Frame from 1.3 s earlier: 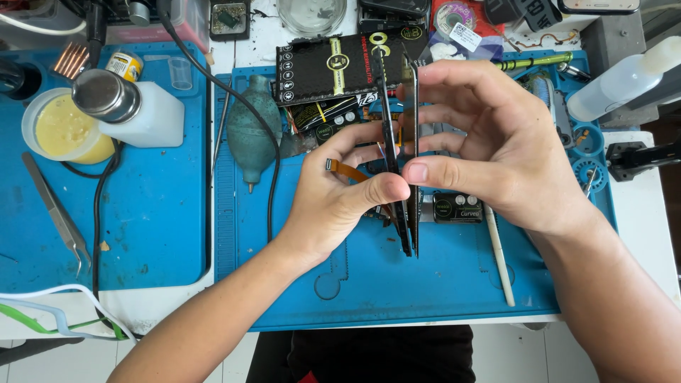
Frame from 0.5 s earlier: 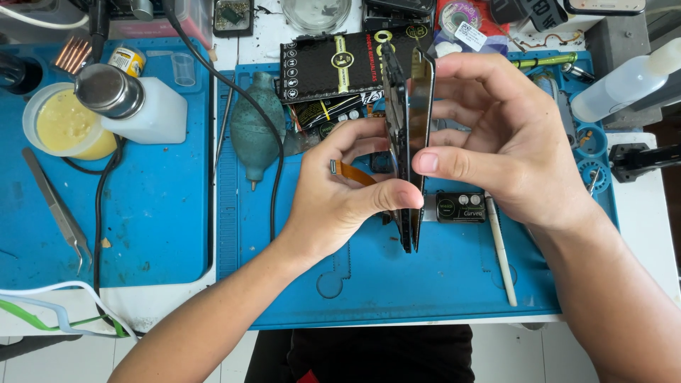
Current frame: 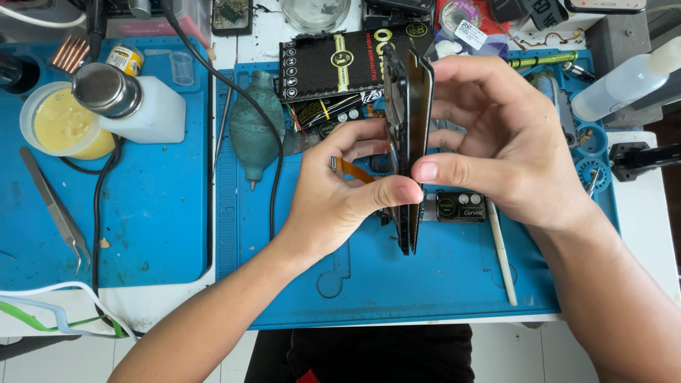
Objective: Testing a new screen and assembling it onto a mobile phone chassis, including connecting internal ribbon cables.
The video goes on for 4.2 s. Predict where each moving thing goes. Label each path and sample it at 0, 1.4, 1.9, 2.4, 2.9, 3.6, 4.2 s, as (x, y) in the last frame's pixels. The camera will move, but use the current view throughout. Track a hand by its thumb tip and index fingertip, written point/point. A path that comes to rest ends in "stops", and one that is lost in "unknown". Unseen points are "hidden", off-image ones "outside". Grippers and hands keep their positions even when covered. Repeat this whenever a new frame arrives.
new screen with OG Plus film: (419, 149) (413, 160) (415, 161) (412, 160) (415, 160) (379, 180) (360, 157)
black and orange MAIN ribbon cable: (355, 171) (362, 162) (368, 166) (365, 163) hidden hidden hidden
left hand: (413, 189)/(399, 133) (411, 187)/(414, 145) (421, 193)/(419, 144) (419, 187)/(418, 145) (425, 200)/(415, 165) (356, 150)/(437, 176) (334, 130)/(394, 129)
right hand: (424, 175)/(433, 76) (412, 160)/(418, 57) (417, 161)/(422, 66) (418, 165)/(420, 69) (420, 162)/(418, 72) (453, 142)/(441, 103) (415, 206)/(414, 242)

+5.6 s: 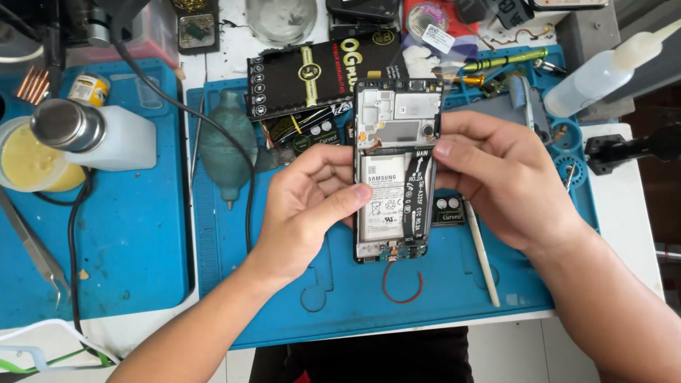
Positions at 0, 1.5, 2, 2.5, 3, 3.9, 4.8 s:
phone chassis with Samsung battery: (394, 170) (371, 205) (369, 199) (364, 200) (377, 211) (329, 184) (313, 180)
black and orange MAIN ribbon cable: (417, 195) (392, 234) (388, 230) (385, 231) (395, 241) (357, 186) (348, 179)
left hand: (366, 190)/(365, 165) (377, 230)/(425, 223) (371, 227)/(419, 222) (367, 228)/(416, 220) (380, 243)/(420, 215) (339, 183)/(386, 167) (329, 176)/(370, 154)
right hand: (440, 145)/(420, 133) (506, 114)/(516, 102) unknown

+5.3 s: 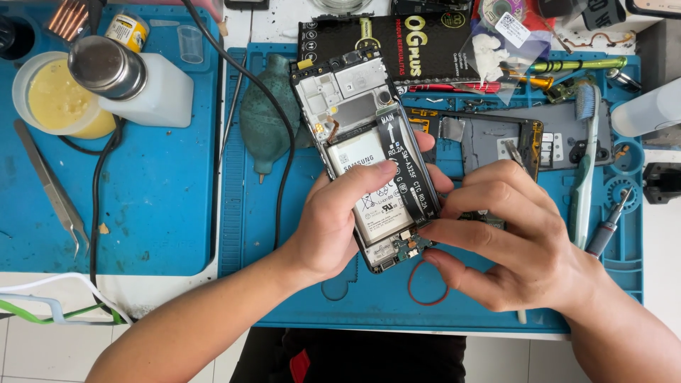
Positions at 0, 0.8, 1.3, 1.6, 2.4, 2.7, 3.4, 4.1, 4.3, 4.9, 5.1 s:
phone chassis with Samsung battery: (367, 163) (367, 160) (368, 148) (377, 122) (368, 115) (363, 114) (369, 114) (374, 115) (368, 115) (354, 114) (347, 111)
black and orange MAIN ribbon cable: (406, 168) (403, 166) (404, 148) (422, 136) (422, 139) (407, 131) (417, 141) (432, 155) (430, 140) (438, 129) (445, 122)
left hand: (390, 162)/(430, 143) (388, 160)/(425, 140) (404, 200)/(435, 151) (423, 205)/(435, 141) (422, 203)/(431, 141) (422, 206)/(431, 146) (420, 207)/(430, 138) (428, 208)/(440, 159) (425, 215)/(435, 141) (420, 208)/(418, 134) (417, 204)/(404, 126)
right hand: (430, 254)/(428, 231) (440, 244)/(416, 231) (426, 212)/(439, 221) (426, 207)/(432, 200) (451, 226)/(448, 229) (443, 218)/(440, 196) (441, 211)/(424, 202) (435, 204)/(436, 204) (439, 196)/(439, 192) (441, 197)/(434, 182) (439, 200)/(430, 179)

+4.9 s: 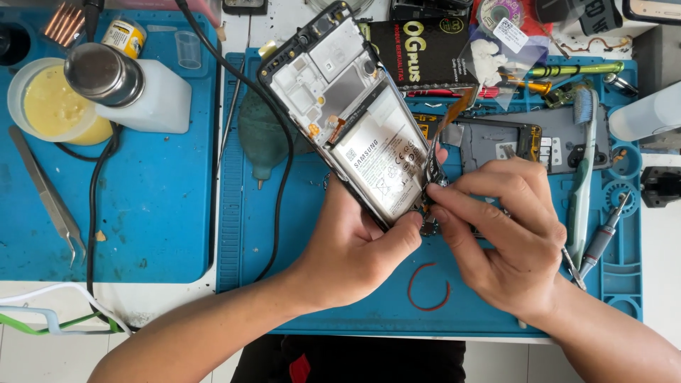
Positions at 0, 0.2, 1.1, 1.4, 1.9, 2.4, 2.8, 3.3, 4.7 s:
phone chassis with Samsung battery: (354, 122) (346, 119) (341, 116) (361, 122) (375, 139) (372, 144) (374, 144) (374, 136) (405, 168)
black and orange MAIN ribbon cable: (438, 136) (444, 129) (417, 151) (407, 139) (409, 134) (405, 132) (409, 142) (424, 133) (442, 145)
left hand: (421, 216)/(418, 142) (418, 212)/(404, 134) (412, 194)/(416, 134) (420, 201)/(424, 144) (418, 205)/(429, 151) (414, 201)/(431, 153) (416, 204)/(430, 154) (411, 193)/(428, 141) (425, 209)/(438, 157)
right hand: (442, 205)/(435, 189) (440, 207)/(431, 187) (461, 225)/(426, 190) (466, 206)/(464, 183) (458, 213)/(429, 201) (450, 217)/(428, 195) (429, 209)/(423, 199) (451, 202)/(440, 192) (458, 245)/(458, 209)

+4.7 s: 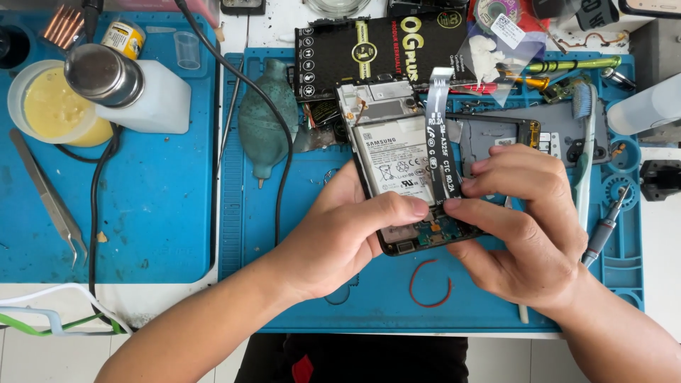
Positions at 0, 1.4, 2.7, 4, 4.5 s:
phone chassis with Samsung battery: (402, 165) (389, 135) (411, 142) (425, 152) (421, 149)
black and orange MAIN ribbon cable: (438, 140) (438, 150) (447, 182) (452, 189) (444, 182)
left hand: (422, 205)/(435, 153) (424, 208)/(430, 130) (439, 243)/(438, 155) (446, 247)/(435, 166) (442, 231)/(426, 177)
right hand: (456, 241)/(455, 204) (440, 243)/(452, 203) (441, 224)/(467, 234) (450, 223)/(456, 200) (458, 214)/(439, 182)

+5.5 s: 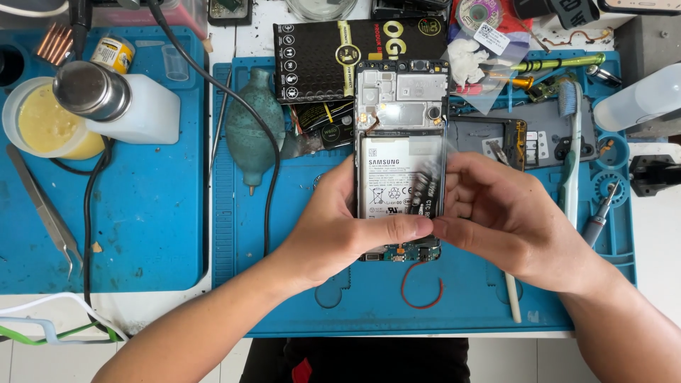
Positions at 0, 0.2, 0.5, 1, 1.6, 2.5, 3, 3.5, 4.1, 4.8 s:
phone chassis with Samsung battery: (401, 160) (402, 158) (400, 153) (391, 144) (396, 126) (382, 121) (370, 125) (363, 125) stops
black and orange MAIN ribbon cable: (424, 194) (430, 181) (432, 177) (431, 173) (443, 255) (468, 249) (418, 184) (406, 148) (397, 142) (404, 141)
left hand: (425, 228)/(415, 175) (417, 231)/(413, 165) (418, 236)/(413, 164) (415, 229)/(406, 158) (412, 218)/(407, 156) (408, 223)/(400, 154) (406, 219)/(390, 147) (406, 210)/(385, 130) (403, 204)/(382, 139) (403, 206)/(384, 131)
right hand: (434, 226)/(430, 197) (439, 222)/(416, 168) (428, 232)/(420, 169) (432, 223)/(447, 121) (457, 214)/(440, 238) (427, 215)/(434, 201) (435, 207)/(426, 159) (427, 208)/(424, 203) (423, 218)/(415, 199) (434, 221)/(417, 206)

